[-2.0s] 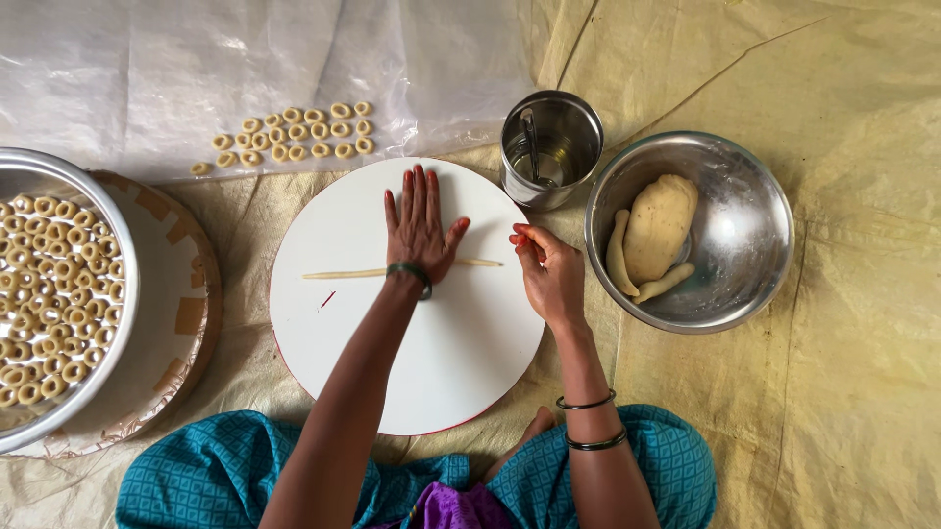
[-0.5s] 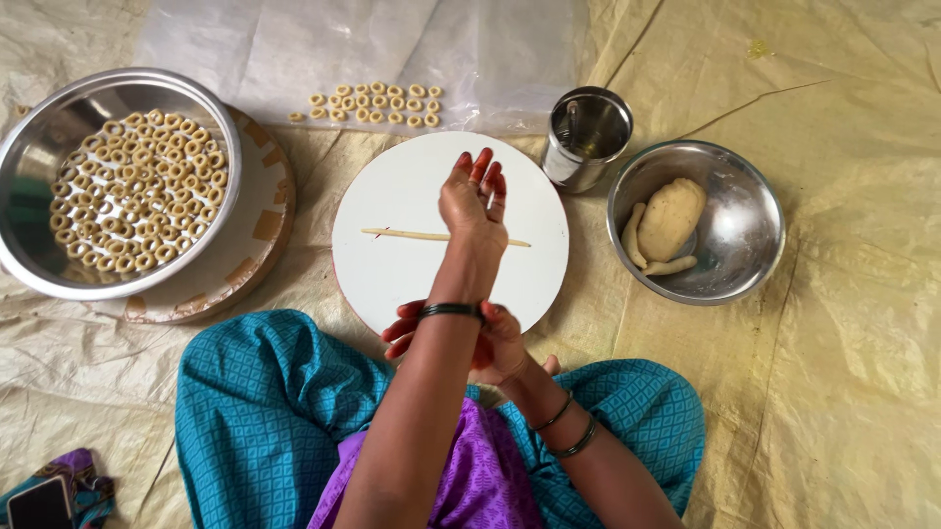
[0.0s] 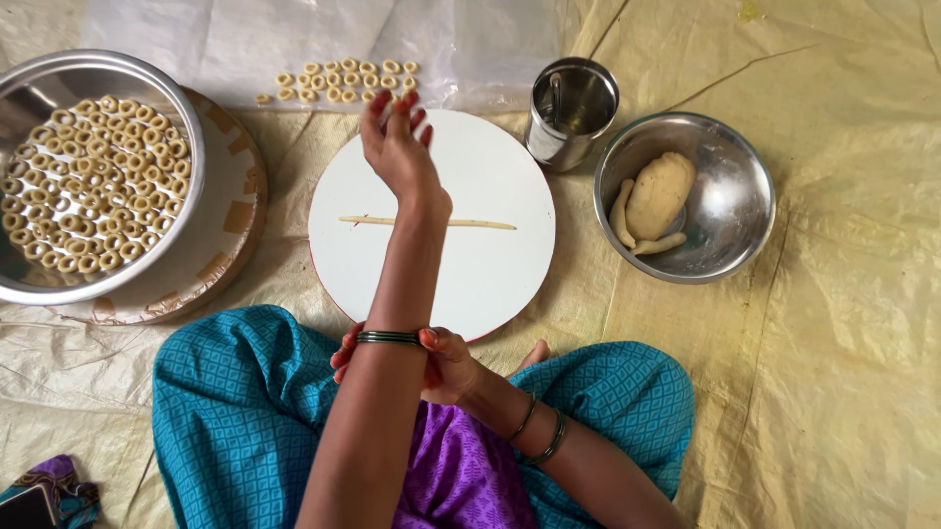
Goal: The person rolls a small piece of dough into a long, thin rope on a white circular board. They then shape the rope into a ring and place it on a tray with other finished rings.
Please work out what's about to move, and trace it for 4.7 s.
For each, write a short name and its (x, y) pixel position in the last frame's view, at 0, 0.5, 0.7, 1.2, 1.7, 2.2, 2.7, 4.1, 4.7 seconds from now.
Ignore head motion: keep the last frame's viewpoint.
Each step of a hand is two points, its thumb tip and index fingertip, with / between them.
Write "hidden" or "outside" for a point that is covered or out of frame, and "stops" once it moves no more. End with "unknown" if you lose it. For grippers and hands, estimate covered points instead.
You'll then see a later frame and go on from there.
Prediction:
thin dough rope: (428, 222) (428, 222) (426, 225) (429, 190) (425, 235) (428, 198) (424, 245) (428, 201) (423, 252)
left hand: (399, 110)/(391, 90) (456, 179)/(435, 141) (460, 242)/(431, 201) (467, 175)/(434, 134) (462, 272)/(436, 221) (485, 181)/(454, 138) (494, 279)/(460, 230) (530, 197)/(498, 149) (482, 261)/(454, 210)
right hand: (430, 329)/(351, 338) (434, 279)/(426, 268) (538, 203)/(528, 198) (570, 205)/(564, 198) stops

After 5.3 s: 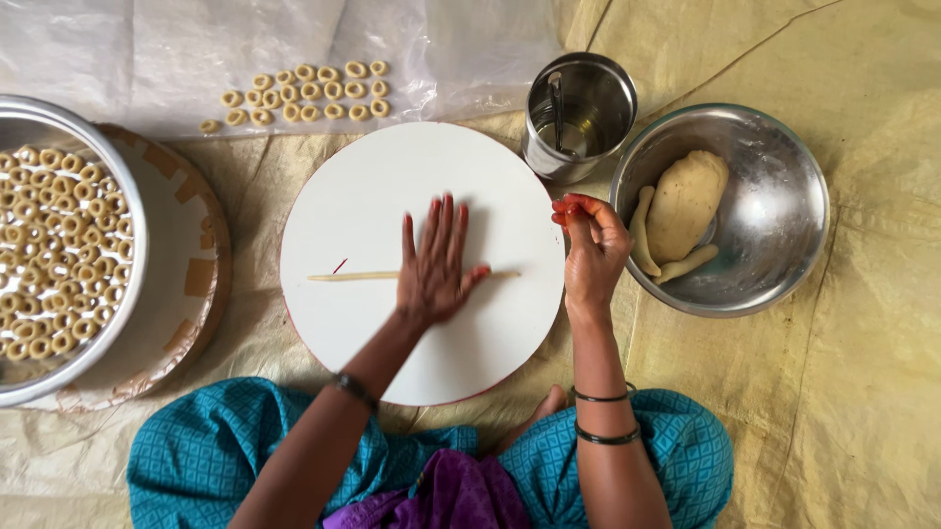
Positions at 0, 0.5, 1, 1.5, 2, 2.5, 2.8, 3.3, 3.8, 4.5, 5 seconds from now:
thin dough rope: (415, 273) (415, 251) (413, 275) (411, 243) (413, 300) (409, 241) (417, 291) (423, 249) (418, 273) (425, 227) (427, 287)
left hand: (489, 265)/(458, 204) (490, 205)/(451, 150) (494, 274)/(463, 214) (511, 187)/(464, 135) (516, 319)/(486, 259) (517, 179)/(471, 133) (534, 304)/(511, 245) (547, 219)/(512, 164) (472, 275)/(438, 219) (467, 168)/(424, 117) (453, 303)/(420, 243)

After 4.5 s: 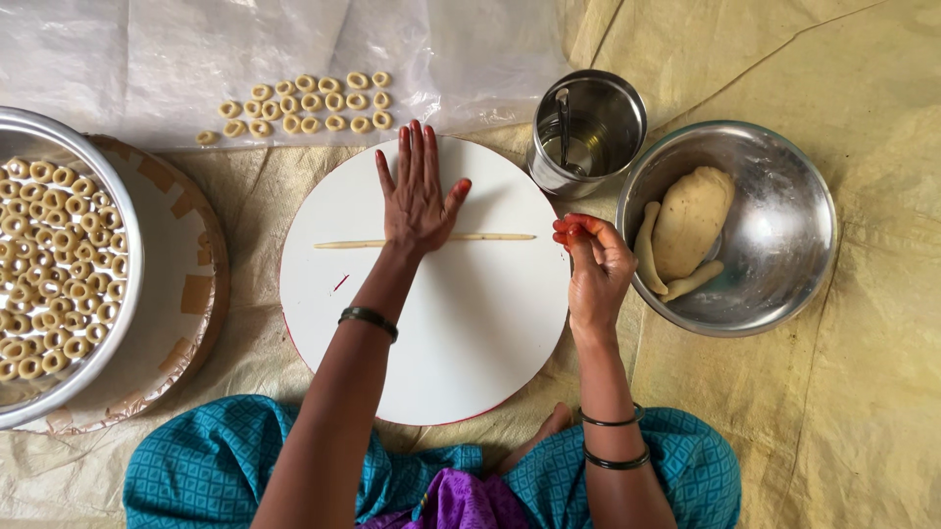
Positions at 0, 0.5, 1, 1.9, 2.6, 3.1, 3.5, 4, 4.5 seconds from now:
thin dough rope: (425, 238) (427, 299) (423, 242) (423, 253) (417, 288) (414, 263) (419, 292) (419, 259) (421, 303)
left hand: (469, 179)/(425, 127) (453, 315)/(420, 254) (428, 180)/(381, 126) (396, 194)/(345, 140) (388, 271)/(342, 218) (386, 229)/(344, 177) (421, 292)/(381, 238) (442, 207)/(399, 153) (487, 304)/(454, 245)
right hand: (575, 228)/(567, 220) (568, 224)/(559, 219) (571, 230)/(561, 223) (567, 230)/(558, 224) (561, 224)/(552, 217) stops

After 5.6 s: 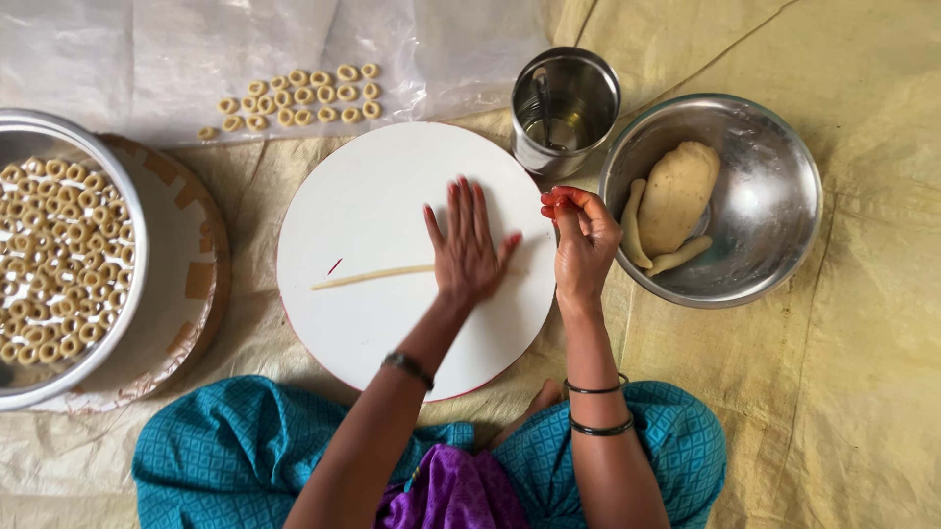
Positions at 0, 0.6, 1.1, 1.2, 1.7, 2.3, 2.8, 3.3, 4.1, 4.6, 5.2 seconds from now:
thin dough rope: (419, 269) (420, 295) (412, 246) (413, 249) (427, 283) (414, 263) (420, 254) (421, 254) (430, 233) (428, 287) (434, 243)
left hand: (517, 233)/(472, 186) (526, 309)/(495, 251) (527, 187)/(482, 144) (532, 202)/(492, 156) (547, 281)/(521, 226) (489, 247)/(451, 196) (496, 240)/(470, 183) (451, 233)/(418, 181) (463, 173)/(420, 129) (482, 296)/(452, 241) (489, 197)/(450, 151)
right hand: (561, 200)/(554, 194) (661, 189)/(656, 175) (644, 189)/(641, 175) (640, 191)/(637, 177) (626, 191)/(621, 179) (615, 189)/(611, 179) (607, 191)/(599, 180) stops

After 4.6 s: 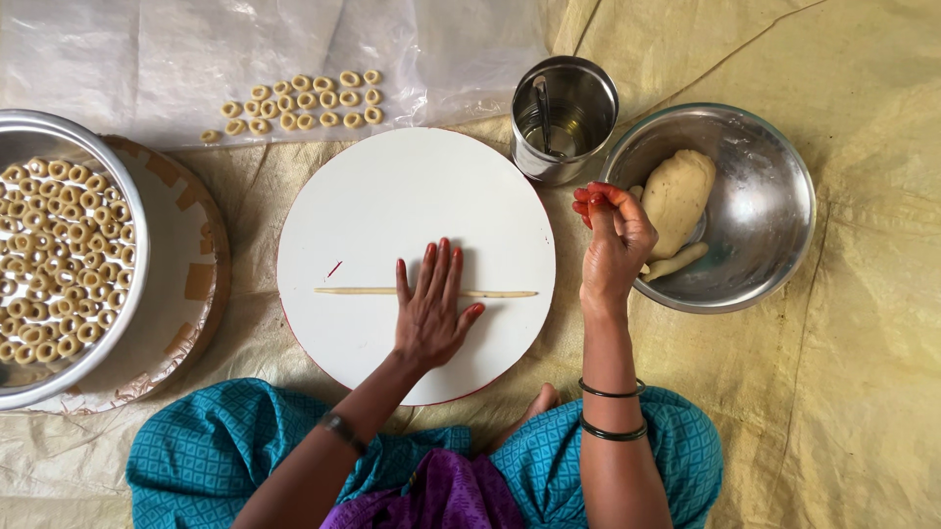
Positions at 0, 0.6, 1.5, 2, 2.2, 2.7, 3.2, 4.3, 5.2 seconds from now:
thin dough rope: (426, 292) (433, 249) (431, 254) (430, 294) (433, 280) (431, 286) (431, 276) (433, 280) (424, 286)
left hand: (480, 302)/(451, 246) (488, 204)/(449, 158) (421, 193)/(377, 147) (394, 278)/(356, 228) (388, 238)/(345, 187) (391, 256)/(356, 202) (388, 227)/(345, 179) (446, 224)/(409, 173) (467, 260)/(430, 208)

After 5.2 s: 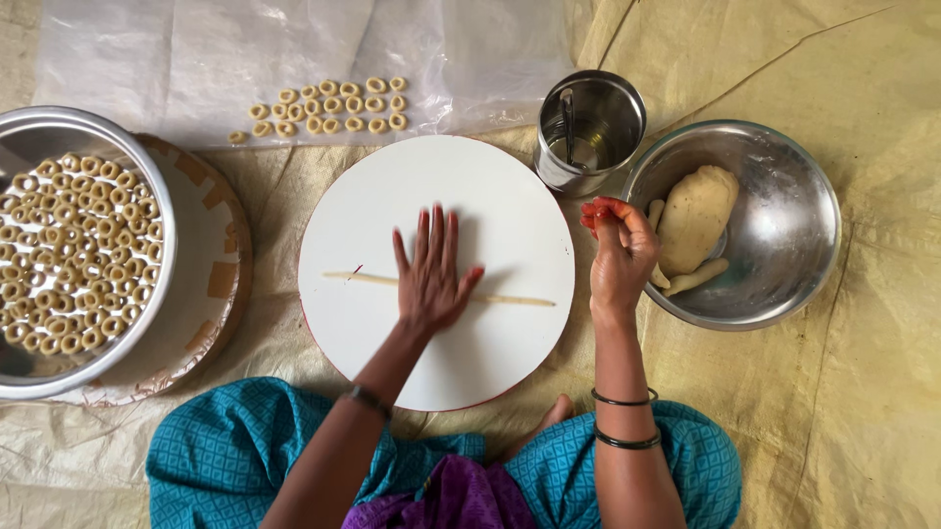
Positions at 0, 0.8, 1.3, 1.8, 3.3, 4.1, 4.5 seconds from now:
thin dough rope: (438, 291) (438, 281) (444, 255) (440, 253) (430, 269) (434, 245) (417, 307)
left hand: (483, 267)/(447, 214) (473, 291)/(439, 244) (456, 348)/(419, 306) (458, 344)/(423, 303) (496, 324)/(481, 268) (529, 245)/(505, 192) (513, 380)/(497, 317)
right hand: (604, 212)/(596, 202) (596, 200)/(591, 193) (594, 218)/(670, 197) (538, 297)/(540, 269) (638, 219)/(633, 205) stops

